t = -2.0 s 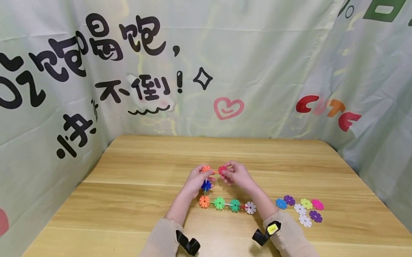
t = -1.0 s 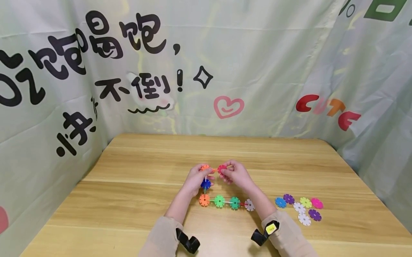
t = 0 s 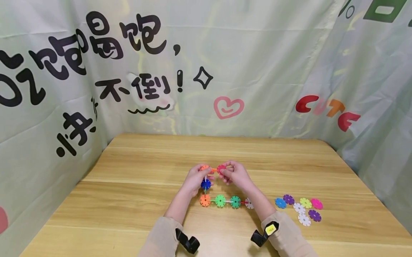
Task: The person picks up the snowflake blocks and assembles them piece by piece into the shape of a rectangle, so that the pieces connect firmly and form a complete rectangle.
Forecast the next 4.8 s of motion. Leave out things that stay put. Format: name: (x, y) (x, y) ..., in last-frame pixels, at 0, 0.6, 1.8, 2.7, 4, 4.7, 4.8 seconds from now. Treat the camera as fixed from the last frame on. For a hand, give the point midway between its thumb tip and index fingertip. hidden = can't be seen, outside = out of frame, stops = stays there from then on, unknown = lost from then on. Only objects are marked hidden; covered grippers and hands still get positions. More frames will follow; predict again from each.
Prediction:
purple snowflake block: (288, 199) (288, 199) (288, 199) (288, 199) (289, 195) (281, 183) (278, 180)
right hand: (224, 170) (224, 170) (231, 168) (275, 171) (291, 198) (284, 182) (280, 179)

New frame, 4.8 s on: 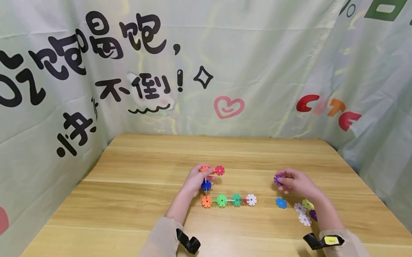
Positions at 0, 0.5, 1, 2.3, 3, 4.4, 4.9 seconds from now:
purple snowflake block: (278, 180) (261, 170) (240, 167) (225, 170) (225, 172) stops
right hand: (281, 178) (263, 168) (243, 165) (230, 170) (229, 173) (225, 172) (225, 172)

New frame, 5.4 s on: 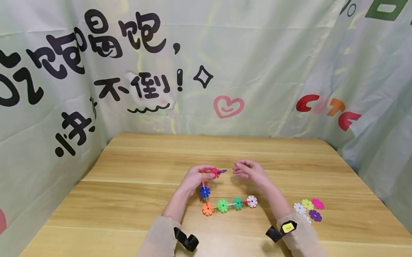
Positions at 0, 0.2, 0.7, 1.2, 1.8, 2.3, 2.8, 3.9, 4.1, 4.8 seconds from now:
bright pink snowflake block: (318, 203) (318, 203) (318, 203) (318, 203) (318, 204) (319, 205) (318, 198) (257, 168) (247, 171) (234, 172)
right hand: (240, 165) (249, 166) (284, 173) (315, 184) (325, 204) (326, 207) (324, 197) (258, 168) (249, 170) (236, 173)

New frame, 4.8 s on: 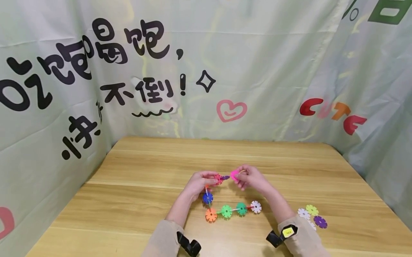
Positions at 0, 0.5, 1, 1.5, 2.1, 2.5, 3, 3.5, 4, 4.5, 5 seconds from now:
red snowflake block: (218, 179) (218, 180) (218, 179) (219, 182) (216, 188) stops
bright pink snowflake block: (236, 176) (233, 175) (231, 175) (230, 174) (226, 177) stops
right hand: (239, 177) (236, 177) (234, 176) (233, 175) (229, 176) (236, 174) (257, 174) (290, 181) (319, 199) (324, 217) (320, 218)

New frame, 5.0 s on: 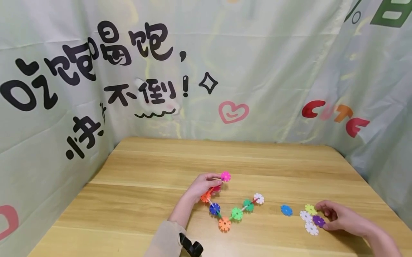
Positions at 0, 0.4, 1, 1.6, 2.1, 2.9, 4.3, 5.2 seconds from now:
purple snowflake block: (319, 221) (315, 216) (315, 216) (317, 212) (317, 212) (317, 210) (248, 171) (236, 172)
yellow snowflake block: (311, 210) (313, 206) (313, 206) (311, 202) stops
right hand: (323, 220) (323, 218) (322, 217) (322, 214) (321, 212) (320, 209) (251, 169) (240, 171)

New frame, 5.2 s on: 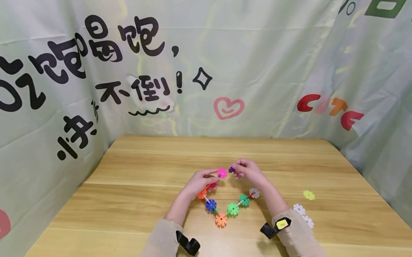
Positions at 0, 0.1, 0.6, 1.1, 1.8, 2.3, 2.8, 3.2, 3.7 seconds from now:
right hand: (235, 167) (235, 168) (233, 170) (234, 173) (232, 173) (237, 171) (261, 170) (289, 175) (312, 183)

